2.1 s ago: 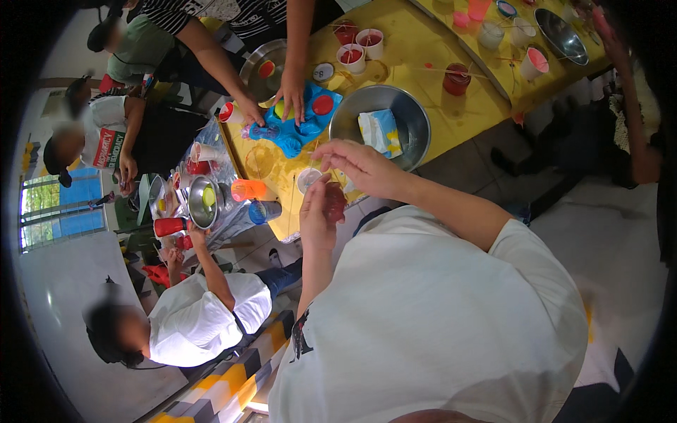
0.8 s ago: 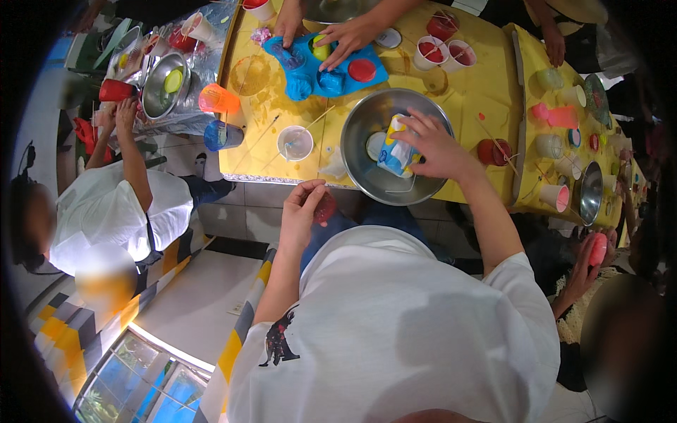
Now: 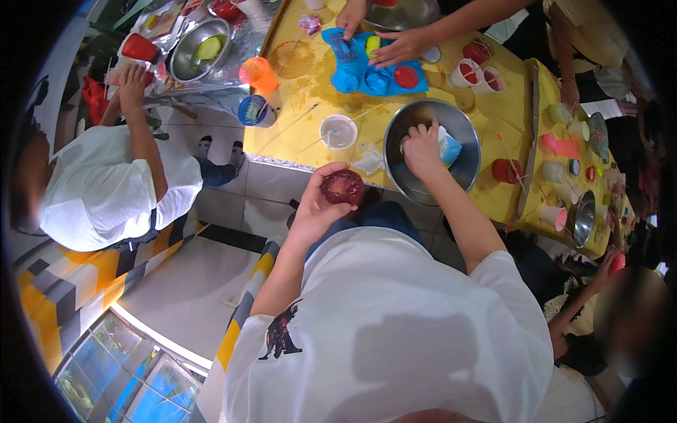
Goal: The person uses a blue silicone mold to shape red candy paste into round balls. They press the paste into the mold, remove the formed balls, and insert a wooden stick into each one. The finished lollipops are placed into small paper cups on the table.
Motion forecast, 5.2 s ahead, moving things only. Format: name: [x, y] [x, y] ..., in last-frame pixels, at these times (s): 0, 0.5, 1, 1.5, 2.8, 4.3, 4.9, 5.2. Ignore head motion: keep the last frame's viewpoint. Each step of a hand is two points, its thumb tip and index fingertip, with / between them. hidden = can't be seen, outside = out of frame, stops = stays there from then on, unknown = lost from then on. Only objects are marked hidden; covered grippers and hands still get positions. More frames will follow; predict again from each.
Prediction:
dark red flower-shaped molded piece: [343, 188] [344, 185] [343, 183] [345, 182] [371, 203] [351, 219] stops
blue, white and yellow tissue pack: [444, 147] [446, 147] [447, 149] [447, 147] [414, 203] stops
left hand: [350, 203]/[343, 166] [358, 209]/[342, 160] [356, 207]/[342, 160] [355, 204]/[343, 159] [380, 241]/[371, 155] [364, 252]/[346, 161] [365, 250]/[350, 158] [366, 249]/[351, 157]
right hand: [410, 148]/[409, 144] [411, 149]/[413, 138] [412, 149]/[412, 139] [411, 146]/[411, 133] [398, 194]/[412, 189] [360, 213]/[375, 211] stops

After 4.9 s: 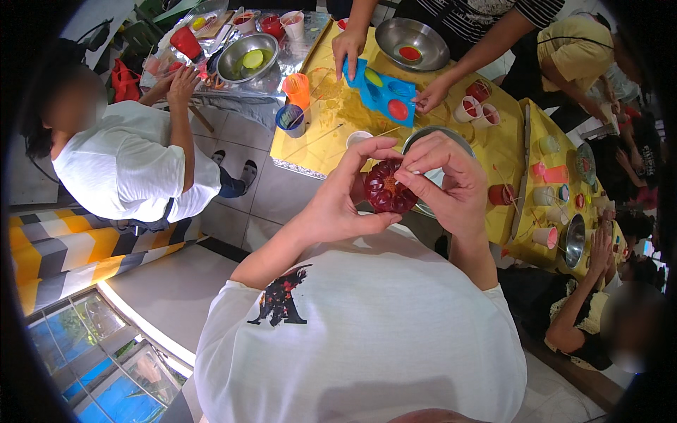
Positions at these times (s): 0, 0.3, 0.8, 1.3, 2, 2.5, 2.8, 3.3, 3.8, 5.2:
dark red flower-shaped molded piece: [389, 187] [390, 186] [390, 188] [390, 190] [390, 189] [392, 188] [390, 189] [389, 186] [390, 178] [453, 144]
short white wick stick: hidden hidden hidden hidden hidden hidden hidden [393, 177] [399, 167] [451, 132]
left hand: [395, 219]/[391, 139] [396, 218]/[392, 139] [396, 219]/[394, 142] [396, 222]/[393, 145] [397, 222]/[394, 143] [398, 223]/[393, 141] [396, 221]/[392, 142] [394, 219]/[387, 138] [395, 212]/[388, 130] [447, 159]/[456, 122]
right hand: [400, 178]/[414, 172] [399, 179]/[414, 172] [398, 182]/[412, 176] [398, 185]/[411, 179] [397, 189]/[410, 183] [402, 182]/[408, 175] [401, 183]/[407, 176] [399, 182]/[407, 177] [406, 175]/[412, 160] [484, 135]/[465, 111]

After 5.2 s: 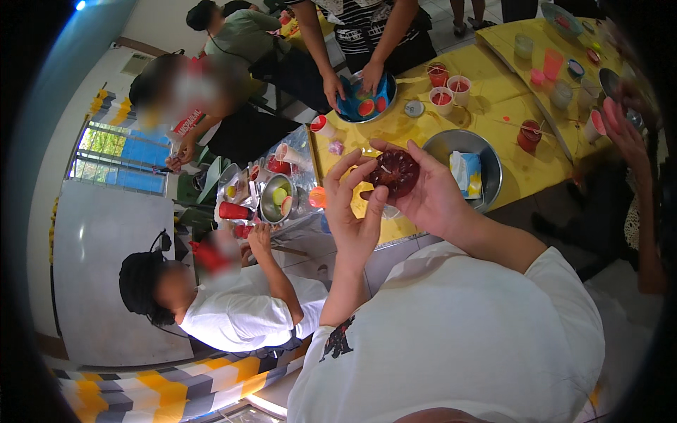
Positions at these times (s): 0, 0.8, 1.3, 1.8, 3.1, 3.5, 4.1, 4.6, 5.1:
dark red flower-shaped molded piece: [395, 173] [447, 169] [460, 165] [460, 163] [461, 163] [447, 153] [409, 156] [337, 188] [312, 209]
short white wick stick: [385, 168] [435, 160] [449, 155] [448, 155] [446, 158] [434, 149] [396, 154] [325, 189] [303, 210]
left hand: [394, 191]/[371, 165] [437, 167]/[434, 163] [452, 163]/[450, 158] unknown
right hand: [413, 141]/[377, 146] [465, 139]/[441, 145] [478, 137]/[450, 139] [477, 136]/[453, 138] [482, 132]/[451, 137] [485, 133]/[450, 140] [449, 138]/[417, 144] [354, 170]/[335, 177] [323, 191]/[310, 199]

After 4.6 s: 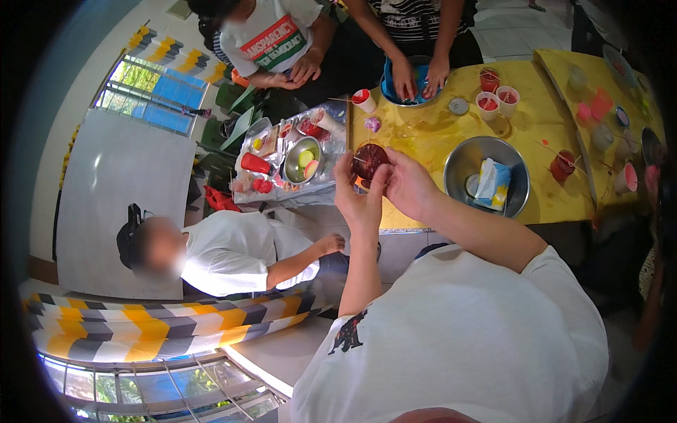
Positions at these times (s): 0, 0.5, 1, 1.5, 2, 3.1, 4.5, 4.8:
dark red flower-shaped molded piece: [370, 162] [340, 177] [335, 181] [333, 183] [295, 180] [365, 174] [363, 186] [366, 188]
short white wick stick: [359, 160] [331, 175] [325, 180] [323, 180] [276, 177] [361, 177] [363, 181] [365, 182]
left hand: [378, 168]/[349, 156] [329, 178]/[326, 174] [323, 184]/[321, 180] [342, 188]/[314, 175] [297, 188]/[270, 172] [354, 188]/[341, 168] [381, 205]/[343, 168] [383, 202]/[339, 170]
right hand: [391, 148]/[371, 151] [356, 161]/[340, 166] [349, 166]/[332, 170] [351, 166]/[335, 169] [344, 163]/[316, 171] [388, 155]/[363, 160] [387, 164]/[362, 171] [389, 168]/[367, 173]

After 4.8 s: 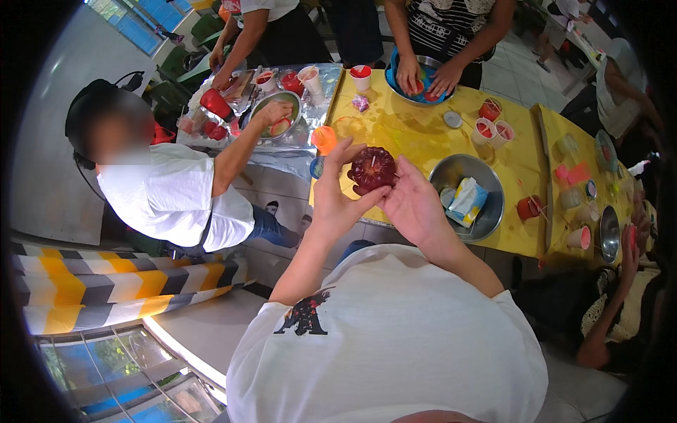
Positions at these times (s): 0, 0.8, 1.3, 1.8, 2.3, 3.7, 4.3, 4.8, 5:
dark red flower-shaped molded piece: [372, 169] [382, 186] [390, 225] [399, 210] [362, 151] [305, 203] [305, 184] [313, 175] [305, 185]
blue, white and yellow tissue pack: [467, 202] [467, 202] [467, 202] [467, 202] [467, 202] [455, 194] [454, 198] [460, 196] [461, 197]
short white wick stick: [373, 162] [380, 187] [382, 225] [395, 210] [349, 147] [293, 205] [291, 183] stops
left hand: [385, 190]/[351, 138] [351, 173]/[374, 167] [373, 205]/[397, 212] [385, 193]/[407, 197] [343, 145]/[369, 134] [285, 205]/[305, 179] [288, 184]/[304, 162] [298, 175]/[316, 157] [285, 187]/[305, 167]
right hand: [405, 157]/[377, 153] [403, 173]/[381, 174] [400, 215]/[394, 208] [492, 205]/[485, 193] [539, 224]/[535, 225] [467, 191]/[463, 179] [465, 209]/[458, 187] [477, 206]/[475, 193] [475, 200]/[473, 187]

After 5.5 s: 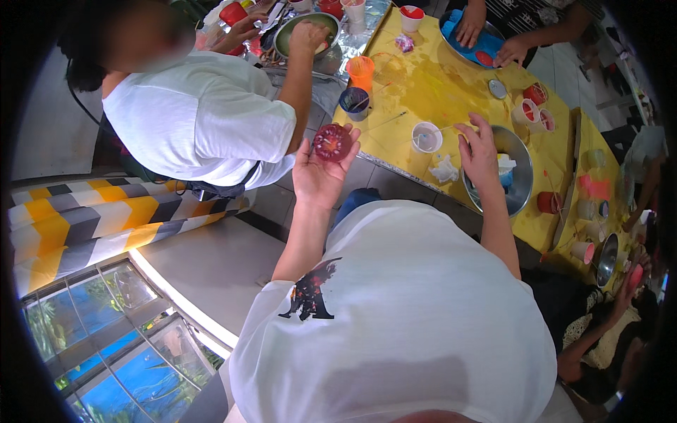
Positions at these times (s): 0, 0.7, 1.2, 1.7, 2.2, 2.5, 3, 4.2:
dark red flower-shaped molded piece: [332, 143] [338, 125] [342, 127] [349, 131] [397, 131] [416, 136] [464, 141] [420, 137]
short white wick stick: [330, 143] [340, 119] [348, 129] [345, 134] [387, 123] [406, 126] [461, 140] [420, 139]
left hand: [307, 139]/[336, 124] [308, 113]/[347, 106] [311, 109]/[355, 106] [325, 114]/[359, 112] [378, 113]/[411, 116] [397, 115]/[427, 118] [451, 118]/[476, 127] [398, 129]/[428, 116]
right hand: [464, 138]/[460, 126] [390, 123]/[386, 108] [386, 128]/[383, 113] [396, 137]/[397, 124] [463, 160]/[471, 150] [597, 334]/[601, 356] unknown

